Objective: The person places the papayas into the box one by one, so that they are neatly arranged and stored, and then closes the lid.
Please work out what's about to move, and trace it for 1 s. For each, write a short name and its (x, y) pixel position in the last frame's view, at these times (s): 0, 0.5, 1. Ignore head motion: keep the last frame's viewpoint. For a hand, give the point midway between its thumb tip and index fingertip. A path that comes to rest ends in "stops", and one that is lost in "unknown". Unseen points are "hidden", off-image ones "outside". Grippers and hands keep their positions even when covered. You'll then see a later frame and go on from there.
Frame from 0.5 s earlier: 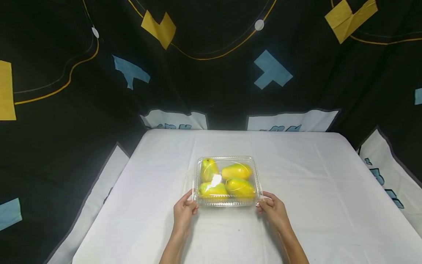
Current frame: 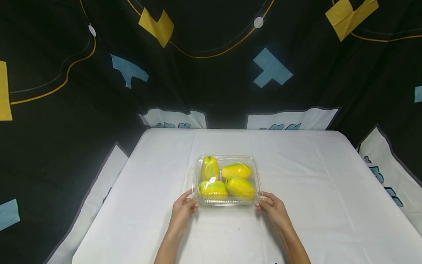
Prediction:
left hand: (190, 193) (193, 201) (191, 202)

